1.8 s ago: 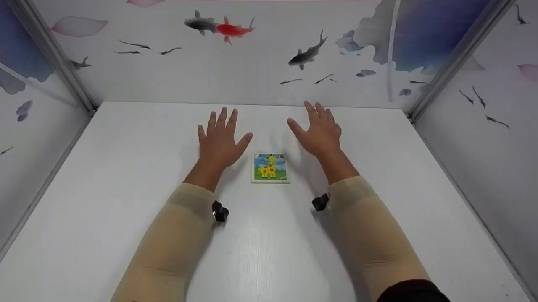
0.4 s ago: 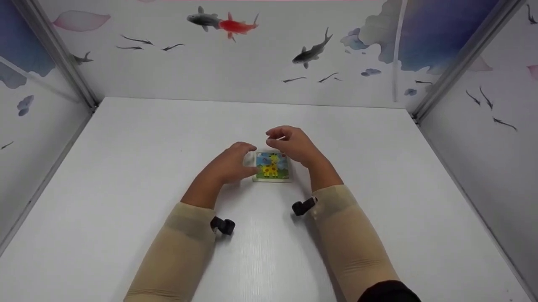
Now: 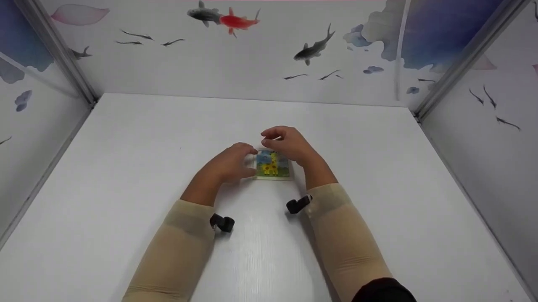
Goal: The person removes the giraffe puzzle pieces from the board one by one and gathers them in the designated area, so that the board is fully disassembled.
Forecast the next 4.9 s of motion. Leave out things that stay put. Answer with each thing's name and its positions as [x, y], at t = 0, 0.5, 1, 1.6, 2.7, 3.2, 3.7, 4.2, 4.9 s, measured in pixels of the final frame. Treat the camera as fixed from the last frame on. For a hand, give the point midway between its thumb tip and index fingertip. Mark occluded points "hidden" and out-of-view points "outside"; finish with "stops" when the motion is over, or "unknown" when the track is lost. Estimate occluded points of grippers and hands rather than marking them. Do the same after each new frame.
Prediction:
blue and white sky corner puzzle piece: [262, 154] [262, 154] [261, 156] [261, 156] [273, 139] [300, 141] [303, 148] [303, 148] hidden
right hand: [267, 140] [267, 151] [266, 156] [266, 158] [281, 135] [308, 133] [311, 140] [311, 142] [282, 144]

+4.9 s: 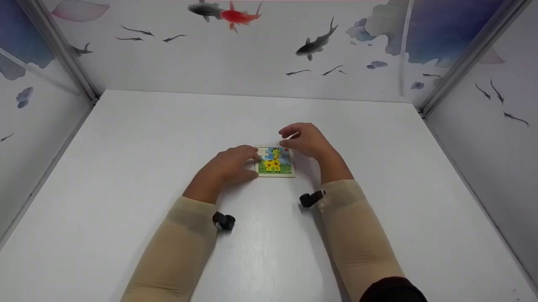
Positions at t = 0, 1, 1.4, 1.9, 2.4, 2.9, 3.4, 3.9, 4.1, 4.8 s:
giraffe head puzzle piece: [275, 151] [275, 151] [273, 153] [272, 151] [275, 147] [290, 138] [318, 137] [322, 144] [323, 145] hidden
right hand: [284, 141] [272, 156] [273, 157] [274, 153] [277, 152] [293, 140] [323, 139] [328, 143] [328, 144] [315, 143]

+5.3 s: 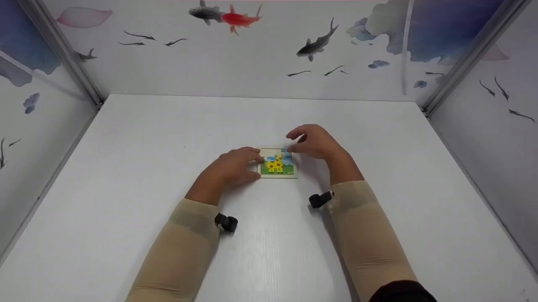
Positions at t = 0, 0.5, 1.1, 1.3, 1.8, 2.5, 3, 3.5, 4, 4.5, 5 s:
sky corner puzzle piece with red logo: [287, 152] [287, 152] [286, 153] [286, 153] [286, 151] [309, 142] [336, 142] [343, 147] stops
right hand: [292, 146] [288, 156] [288, 160] [288, 159] [291, 154] [313, 143] [339, 144] [348, 147] [348, 147] [325, 143] [289, 146]

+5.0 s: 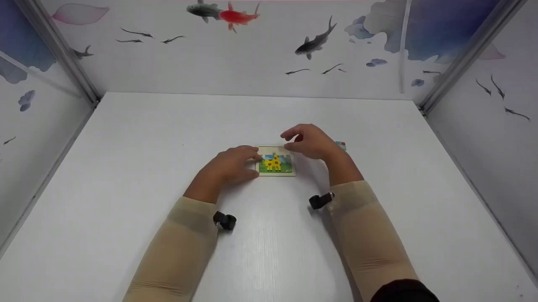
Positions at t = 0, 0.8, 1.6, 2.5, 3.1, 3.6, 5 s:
blue, green and yellow edge puzzle piece: [266, 159] [266, 159] [265, 160] [265, 159] [265, 157] [273, 153] [309, 160]
right hand: [287, 144] [271, 160] [272, 162] [272, 161] [273, 158] [281, 153] [317, 161]

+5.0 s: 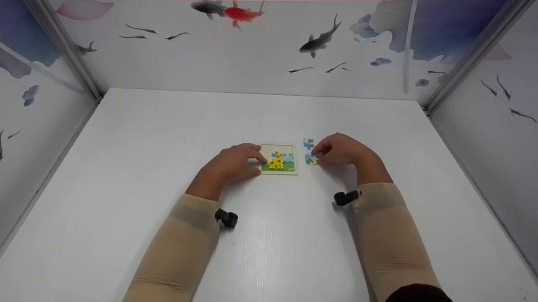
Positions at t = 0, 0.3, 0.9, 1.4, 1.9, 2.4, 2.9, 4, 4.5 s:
yellow giraffe body puzzle piece: [277, 158] [277, 158] [277, 158] [277, 158] [278, 159] [277, 156] [278, 155] [303, 149] [326, 152]
right hand: [320, 160] [317, 158] [287, 154] [283, 158] [283, 160] [283, 158] [284, 158] [308, 150] [331, 152]

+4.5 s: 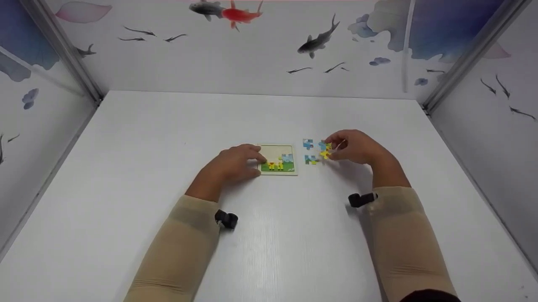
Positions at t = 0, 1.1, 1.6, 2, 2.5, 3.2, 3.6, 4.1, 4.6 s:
light blue and green edge puzzle piece: [288, 158] [288, 158] [288, 158] [288, 158] [288, 158] [287, 158] [287, 159] [288, 159] [301, 152]
right hand: [330, 152] [334, 160] [312, 157] [291, 156] [290, 160] [290, 161] [290, 162] [291, 163] [303, 154]

